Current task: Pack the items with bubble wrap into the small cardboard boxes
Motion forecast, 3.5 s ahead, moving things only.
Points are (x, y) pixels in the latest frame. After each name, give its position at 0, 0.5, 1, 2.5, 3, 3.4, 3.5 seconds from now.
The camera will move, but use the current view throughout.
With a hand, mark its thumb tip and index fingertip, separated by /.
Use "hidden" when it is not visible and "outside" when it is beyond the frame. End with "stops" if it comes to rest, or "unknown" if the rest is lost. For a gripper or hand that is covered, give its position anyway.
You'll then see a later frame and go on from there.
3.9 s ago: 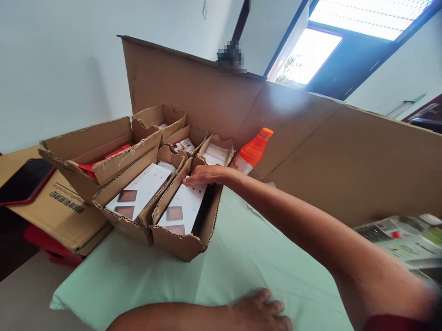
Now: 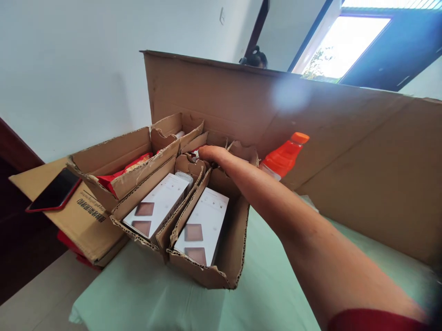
bubble wrap piece: hidden (197, 153) (291, 151) hidden hidden hidden hidden
bubble wrap piece: (184, 177) (184, 177) (184, 177) hidden hidden (193, 158) (214, 149)
right hand: (195, 163)/(197, 161) (195, 160)/(199, 156) (319, 146)/(310, 142) (186, 174)/(180, 175) (190, 177)/(184, 182) (207, 145)/(202, 148) (241, 141)/(234, 141)

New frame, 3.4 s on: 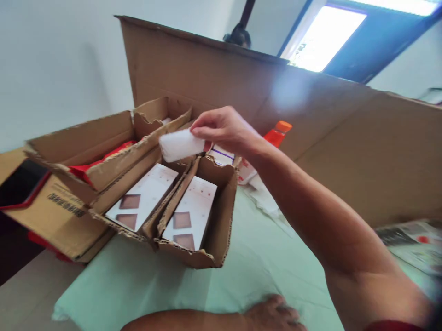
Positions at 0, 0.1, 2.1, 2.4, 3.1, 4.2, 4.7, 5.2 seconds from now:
bubble wrap piece: (181, 145) (202, 135) (277, 187) stops
bubble wrap piece: hidden hidden hidden hidden (288, 204) (264, 184) stops
right hand: (195, 131)/(190, 134) (229, 126)/(223, 127) (232, 223)/(226, 223) (232, 223)/(226, 223) (285, 242)/(265, 206) (262, 195)/(263, 185) (260, 197)/(262, 187) (264, 201)/(265, 189)

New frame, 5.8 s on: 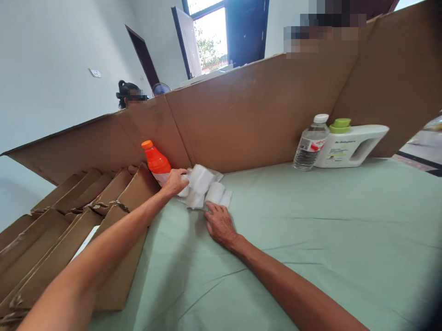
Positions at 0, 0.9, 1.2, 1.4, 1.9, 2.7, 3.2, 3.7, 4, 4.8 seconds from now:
small cardboard box with white carton: (104, 257) (104, 257) (104, 257) (104, 257) (104, 257) (212, 258) (232, 251) (221, 249) (214, 248) (198, 226)
bubble wrap piece: (201, 178) (201, 178) (201, 178) (201, 178) (201, 178) (201, 178) (201, 178) (210, 169) (293, 220) (312, 262)
left hand: (186, 179)/(188, 172) (178, 194)/(178, 180) (106, 235)/(102, 211) (81, 256)/(94, 223) outside (168, 298)/(161, 261) (180, 281)/(169, 255) unknown
right hand: (208, 222)/(204, 218) (206, 222)/(205, 221) (206, 221)/(204, 220) (208, 221)/(202, 219) (253, 296)/(243, 281) (258, 306)/(245, 284) (233, 193)/(225, 186) (213, 170)/(209, 166) (292, 215)/(291, 210) (262, 262)/(251, 234)

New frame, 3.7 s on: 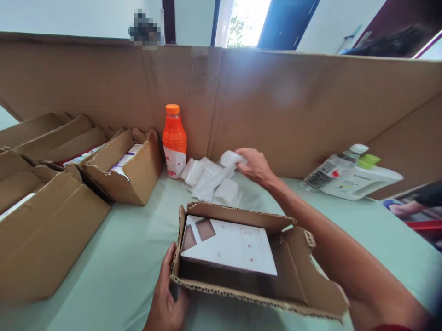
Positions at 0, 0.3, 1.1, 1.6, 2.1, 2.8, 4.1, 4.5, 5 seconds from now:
small cardboard box with white carton: (233, 251) (228, 249) (220, 224) (226, 229) stops
bubble wrap piece: (231, 161) (314, 241) (344, 294) (329, 293) outside outside outside outside outside
right hand: (239, 164)/(233, 158) (323, 239)/(315, 231) (285, 279)/(277, 248) (328, 291)/(310, 275) outside/(256, 324) outside outside outside outside

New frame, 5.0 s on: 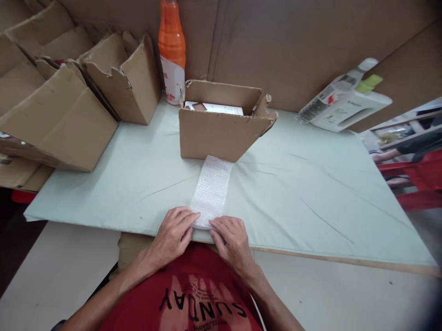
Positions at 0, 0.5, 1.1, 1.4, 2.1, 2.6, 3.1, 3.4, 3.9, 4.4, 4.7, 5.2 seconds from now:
small cardboard box with white carton: (221, 123) (221, 123) (221, 123) (221, 123) (221, 123) (221, 123) (221, 123) (221, 123) (221, 123) (272, 134) (286, 166) (332, 166)
bubble wrap piece: (211, 193) (215, 193) (214, 194) (209, 212) (202, 209) (214, 217) (272, 98) (254, 111) (253, 118) stops
left hand: (189, 226)/(202, 214) (197, 212)/(202, 199) (199, 205)/(202, 193) (194, 216)/(200, 199) (198, 215)/(196, 196) (201, 222)/(208, 194) (186, 155)/(176, 138) (186, 160)/(180, 143) (187, 160)/(182, 144) (226, 158)/(224, 139) (222, 169)/(219, 155) (249, 170)/(241, 150)
right hand: (214, 228)/(209, 221) (216, 228)/(212, 219) (217, 221)/(213, 210) (219, 223)/(214, 212) (211, 219)/(209, 209) (218, 217)/(213, 212) (287, 82)/(289, 83) (259, 105)/(262, 108) (290, 129)/(288, 126) (280, 167)/(280, 165) (280, 213)/(307, 196) (309, 199)/(365, 189)

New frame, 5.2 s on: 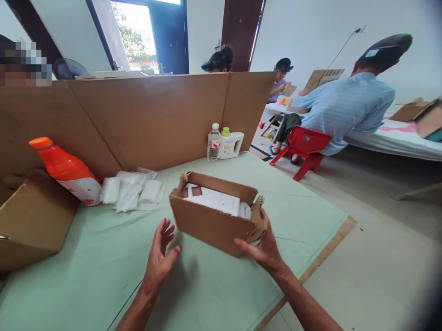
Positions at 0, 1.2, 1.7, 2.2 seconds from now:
small cardboard box with white carton: (215, 215) (209, 174) stops
small cardboard box with purple-and-white packs: (31, 221) (31, 221) (15, 214) (40, 304)
left hand: (176, 243)/(166, 222) (175, 277)/(181, 256) outside outside
right hand: (235, 235)/(256, 204) (234, 221)/(231, 210) unknown

